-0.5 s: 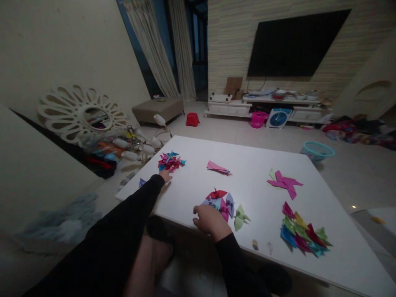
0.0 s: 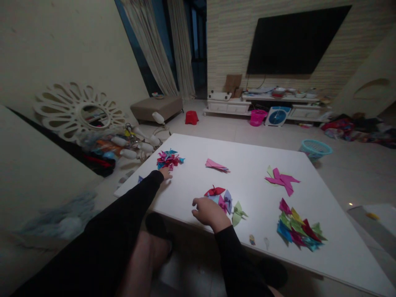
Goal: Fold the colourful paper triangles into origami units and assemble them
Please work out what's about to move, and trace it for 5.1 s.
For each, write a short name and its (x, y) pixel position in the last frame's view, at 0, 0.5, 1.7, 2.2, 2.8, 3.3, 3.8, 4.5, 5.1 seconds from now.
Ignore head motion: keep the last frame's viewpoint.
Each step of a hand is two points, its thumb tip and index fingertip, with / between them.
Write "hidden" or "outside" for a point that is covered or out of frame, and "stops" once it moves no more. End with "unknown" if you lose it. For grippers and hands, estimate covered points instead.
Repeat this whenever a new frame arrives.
pink folded paper unit: (171, 167) (188, 175) (222, 195) (220, 190) (220, 192) (255, 195) (273, 212) stops
left hand: (180, 170)/(177, 166) (189, 187)/(189, 182) (216, 203)/(219, 203) (218, 192)/(217, 186) (219, 194)/(220, 192) (219, 192)/(220, 187) (213, 190)/(215, 187) unknown
right hand: (194, 212)/(192, 206) (201, 200)/(200, 197) (222, 197)/(221, 198) (221, 192)/(219, 194) (220, 194)/(219, 197) (255, 194)/(258, 198) (274, 208)/(281, 210) (114, 197)/(128, 198) unknown

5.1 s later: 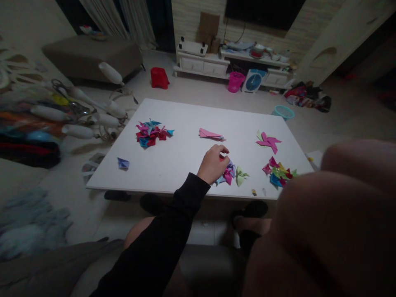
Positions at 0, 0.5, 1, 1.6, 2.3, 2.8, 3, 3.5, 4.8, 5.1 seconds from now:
purple folded paper unit: (123, 164) (123, 164) (123, 164) (128, 162) (216, 144) (223, 151) stops

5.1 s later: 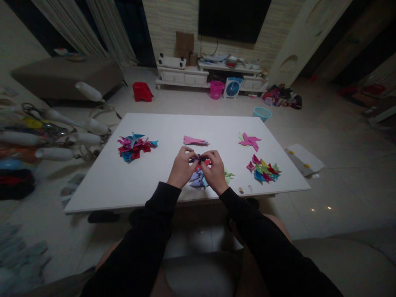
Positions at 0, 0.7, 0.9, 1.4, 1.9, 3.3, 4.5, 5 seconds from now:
purple folded paper unit: (199, 158) (199, 160) (199, 161) (223, 162) (250, 170) (252, 174) stops
left hand: (197, 159)/(200, 159) (197, 162)/(200, 161) (197, 164)/(200, 164) (203, 167)/(207, 159) (203, 167)/(205, 164) (206, 179)/(215, 174) (159, 192)/(167, 180) (134, 167)/(135, 163)
right hand: (203, 161)/(200, 159) (202, 162)/(200, 161) (201, 163)/(200, 163) (226, 164)/(226, 165) (254, 173)/(254, 173) (190, 185)/(184, 185) (148, 229)/(150, 213) (153, 249)/(152, 247)

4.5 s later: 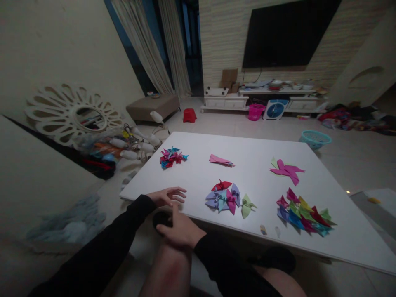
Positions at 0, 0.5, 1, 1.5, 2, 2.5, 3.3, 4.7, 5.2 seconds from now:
blue folded paper unit: hidden (164, 167) (162, 168) (214, 177) (220, 184) (226, 194) (245, 187) (280, 192) (280, 192)
left hand: (175, 200)/(185, 191) (166, 174)/(167, 171) (164, 174)/(166, 173) (211, 180)/(211, 180) (213, 191)/(216, 191) (220, 197)/(226, 196) (219, 195)/(227, 190) (204, 180)/(209, 173) (190, 170)/(193, 163)
right hand: (157, 229)/(164, 217) (156, 251)/(157, 249) (154, 246)/(153, 248) (198, 224)/(202, 222) (236, 184)/(234, 185) (228, 195)/(224, 187) (251, 190)/(249, 190) unknown

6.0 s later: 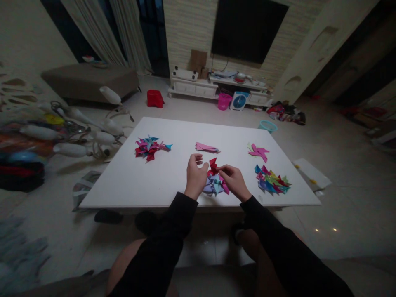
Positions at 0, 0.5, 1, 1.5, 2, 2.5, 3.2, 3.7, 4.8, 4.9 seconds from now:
red folded paper unit: (213, 167) (227, 163) (230, 164) (227, 165) (253, 171) (257, 178) (261, 178) stops
left hand: (205, 163)/(203, 157) (216, 163)/(215, 160) (217, 167)/(218, 164) (219, 170)/(219, 162) (216, 168)/(214, 157) (216, 170)/(215, 159) (216, 167)/(218, 165) (217, 168)/(220, 165) (210, 157)/(223, 158) (210, 158)/(223, 159)
right hand: (219, 170)/(216, 170) (222, 170)/(221, 170) (221, 169)/(221, 168) (221, 169)/(222, 173) (255, 171)/(255, 172) (261, 178)/(260, 180) (227, 170)/(226, 173) (205, 176)/(198, 174) (203, 191)/(207, 163) (202, 191)/(208, 163)

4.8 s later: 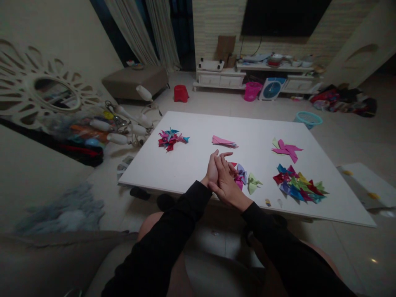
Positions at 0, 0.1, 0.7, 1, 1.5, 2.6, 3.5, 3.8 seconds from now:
left hand: (218, 150)/(233, 153) (219, 151)/(233, 154) (220, 152)/(233, 157) (220, 152)/(232, 158) (220, 152)/(233, 157) (220, 153)/(233, 158) (214, 153)/(222, 146) (207, 152)/(202, 144)

